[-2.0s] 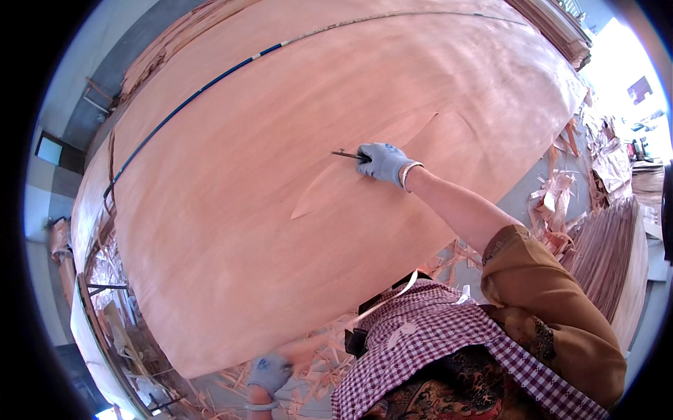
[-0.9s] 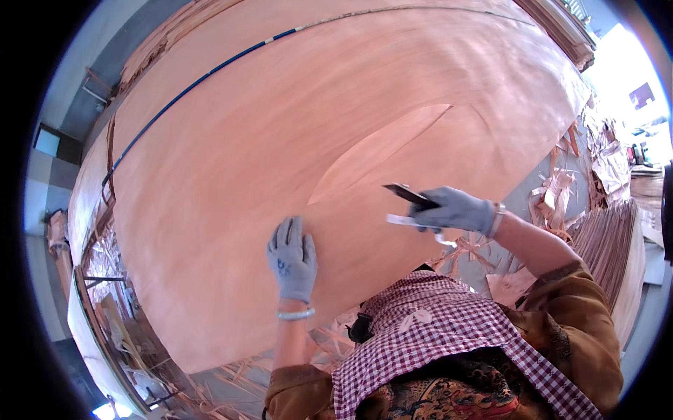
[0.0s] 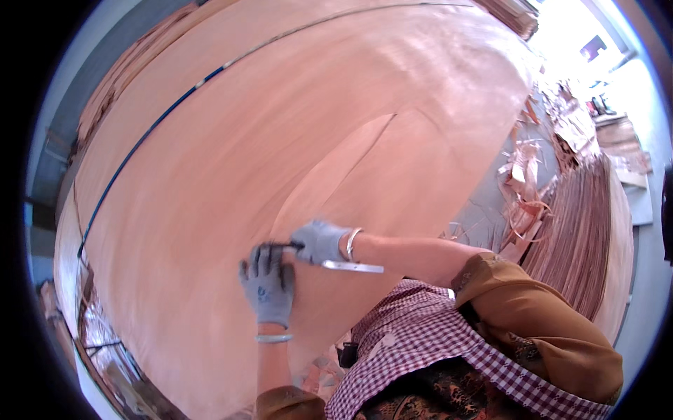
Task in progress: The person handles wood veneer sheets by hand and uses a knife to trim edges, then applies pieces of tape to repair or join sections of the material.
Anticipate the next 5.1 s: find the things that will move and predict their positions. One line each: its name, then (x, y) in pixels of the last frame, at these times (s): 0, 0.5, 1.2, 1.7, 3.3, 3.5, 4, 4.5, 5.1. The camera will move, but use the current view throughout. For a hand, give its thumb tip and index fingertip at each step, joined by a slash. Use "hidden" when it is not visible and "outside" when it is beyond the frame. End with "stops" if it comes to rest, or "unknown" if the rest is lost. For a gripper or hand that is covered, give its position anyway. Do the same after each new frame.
black utility knife: (284, 246) (457, 160) (426, 119) (389, 108) (349, 122) (347, 128) (382, 120) (390, 147) (275, 197)
white tape strip: (352, 267) (445, 186) (456, 156) (419, 145) (391, 154) (389, 166) (380, 135) (388, 161) hidden
left hand: (287, 267)/(276, 250) (305, 234)/(293, 214) (377, 155)/(366, 131) (379, 156)/(366, 132) (331, 159)/(322, 144) (355, 155)/(346, 138) (370, 151)/(366, 131) (379, 161)/(378, 143) (296, 227)/(280, 211)
right hand: (296, 255)/(303, 253) (457, 184)/(448, 187) (433, 128)/(429, 133) (397, 120)/(398, 123) (362, 134)/(361, 137) (363, 139)/(366, 142) (390, 137)/(391, 140) (391, 164)/(394, 166) (290, 206)/(297, 203)

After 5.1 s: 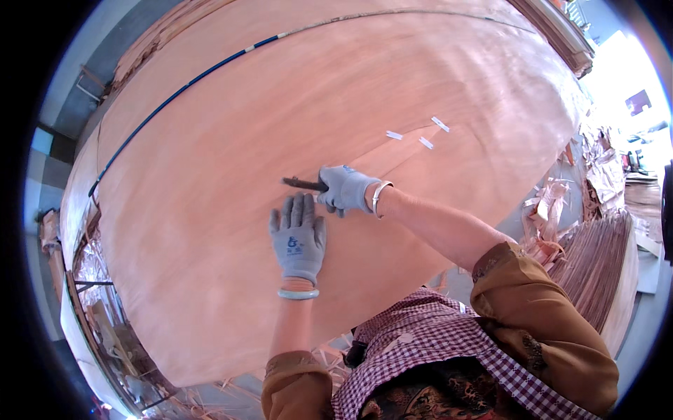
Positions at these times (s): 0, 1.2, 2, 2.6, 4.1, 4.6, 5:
black utility knife: (305, 185) (362, 181) (438, 129) (460, 139) (318, 203) (167, 291) (165, 291)
white tape strip: hidden (359, 199) (431, 143) (436, 129) hidden hidden hidden
left hand: (320, 219)/(307, 199) (338, 216)/(330, 192) (366, 242)/(359, 213) (437, 170)/(430, 140) unknown
right hand: (319, 197)/(326, 195) (368, 201)/(372, 200) (434, 141)/(435, 144) (459, 153)/(463, 158) (313, 212)/(329, 207) (168, 296)/(178, 295) (163, 298)/(173, 298)

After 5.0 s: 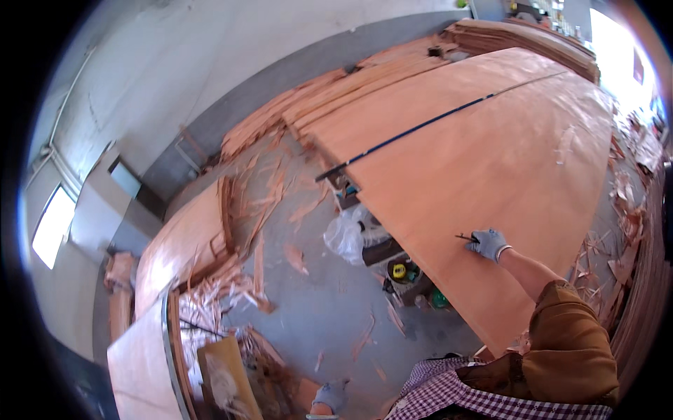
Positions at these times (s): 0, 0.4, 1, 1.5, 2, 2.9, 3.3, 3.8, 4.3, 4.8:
black utility knife: (468, 238) (461, 243) (416, 257) (435, 284) (381, 401) (365, 385) (358, 377) (443, 407) outside hidden
long blue pole: (447, 113) (447, 113) (441, 107) (497, 192) (501, 253) (378, 179) (412, 323) (446, 389) outside hidden
large wood veneer sheet: (500, 163) (500, 163) (500, 163) (500, 163) (485, 195) (513, 195) (503, 184) (528, 229) (605, 329) hidden
left hand: (346, 396)/(346, 387) (325, 283)/(321, 271) (322, 192)/(322, 186) (332, 299)/(347, 304) (368, 195)/(369, 195) (415, 214)/(416, 205) (416, 181)/(426, 175) (411, 312)/(416, 312) (502, 412)/(497, 412) unknown
right hand: (464, 247)/(474, 245) (462, 253)/(469, 251) (405, 265)/(412, 265) (410, 276)/(421, 272) (372, 393)/(370, 395) (333, 355)/(344, 353) (350, 367)/(352, 371) (426, 402)/(444, 397) outside unknown

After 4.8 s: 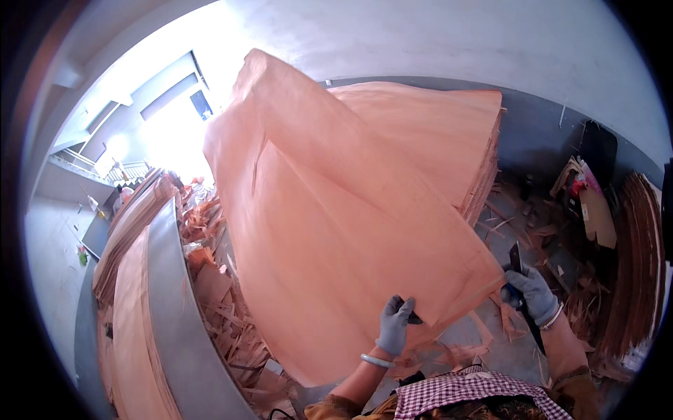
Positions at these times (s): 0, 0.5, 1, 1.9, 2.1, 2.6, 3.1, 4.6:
black utility knife: (515, 259) (519, 150) (508, 120) (495, 109) stops
long blue pole: (517, 295) (534, 182) (523, 135) (513, 122) (511, 119) (510, 123) (505, 120) hidden
large wood veneer sheet: (331, 226) (440, 113) (424, 101) (417, 145) (449, 109) (450, 96) (448, 100) (469, 95)
left hand: (409, 300)/(410, 306) (446, 182)/(447, 184) (462, 142)/(461, 143) (451, 221)/(452, 226) (436, 228)/(443, 239) (427, 179)/(432, 186) (437, 238)/(436, 241) (445, 260)/(433, 260)
right hand: (510, 275)/(502, 272) (517, 160)/(512, 163) (509, 127)/(507, 129) (497, 114)/(495, 115) stops

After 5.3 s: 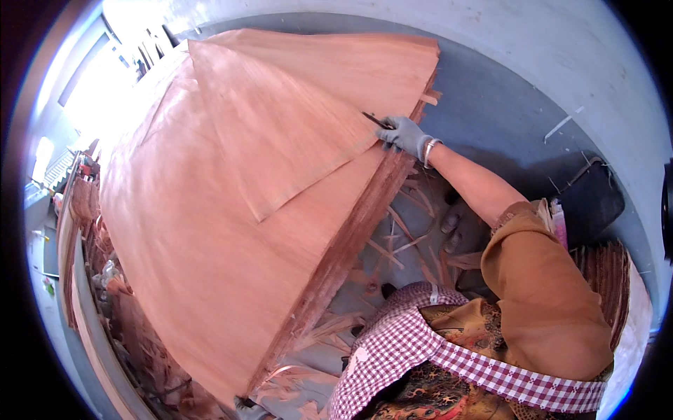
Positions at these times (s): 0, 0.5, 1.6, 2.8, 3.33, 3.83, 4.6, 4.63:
black utility knife: (377, 122) (391, 227) (407, 105) (402, 110) (395, 115) (394, 116) (296, 234) (282, 235)
long blue pole: hidden (336, 224) (358, 65) (355, 72) (355, 72) (344, 73) (221, 167) (211, 187)
large wood veneer sheet: (221, 194) (237, 175) (237, 175) (292, 109) (290, 107) (226, 179) stops
left hand: (243, 394)/(234, 392) (306, 323)/(283, 308) (366, 193)/(351, 166) (358, 200)/(344, 178) (353, 205)/(342, 182) (342, 212)/(345, 188) (339, 313)/(340, 297) (338, 335)/(340, 321)
right hand: (379, 135)/(380, 130) (383, 246)/(388, 243) (405, 111)/(406, 121) (399, 119)/(400, 129) (389, 123)/(391, 129) (391, 123)/(391, 130) (297, 246)/(300, 251) (281, 250)/(286, 256)

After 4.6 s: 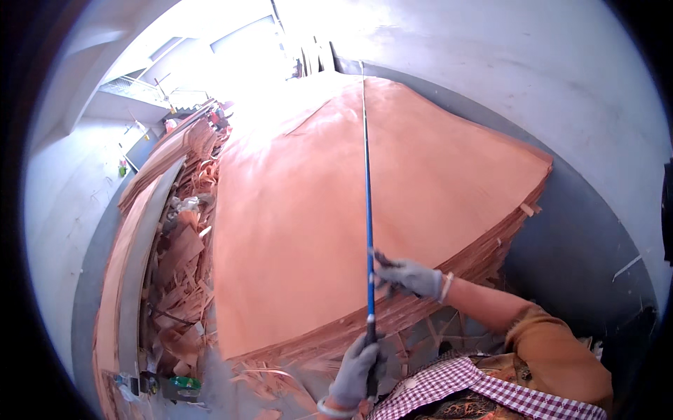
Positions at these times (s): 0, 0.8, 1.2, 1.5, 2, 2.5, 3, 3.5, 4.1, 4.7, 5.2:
black utility knife: (385, 260) (230, 367) (222, 390) (199, 408) outside outside outside (138, 412) (119, 399) (114, 369) (124, 363)
long blue pole: (368, 199) (210, 377) (182, 356) (164, 390) outside (130, 399) (116, 388) (109, 377) (95, 374) (90, 357) (88, 335)
left hand: (380, 351)/(387, 344) outside outside outside outside outside outside outside outside (113, 399)/(116, 402) (105, 371)/(109, 375)
right hand: (379, 270)/(378, 278) (232, 375)/(234, 378) (226, 403)/(222, 402) (208, 418)/(202, 418) outside outside outside (135, 413)/(135, 412) (118, 403)/(120, 404) (115, 374)/(116, 374) (124, 367)/(125, 365)

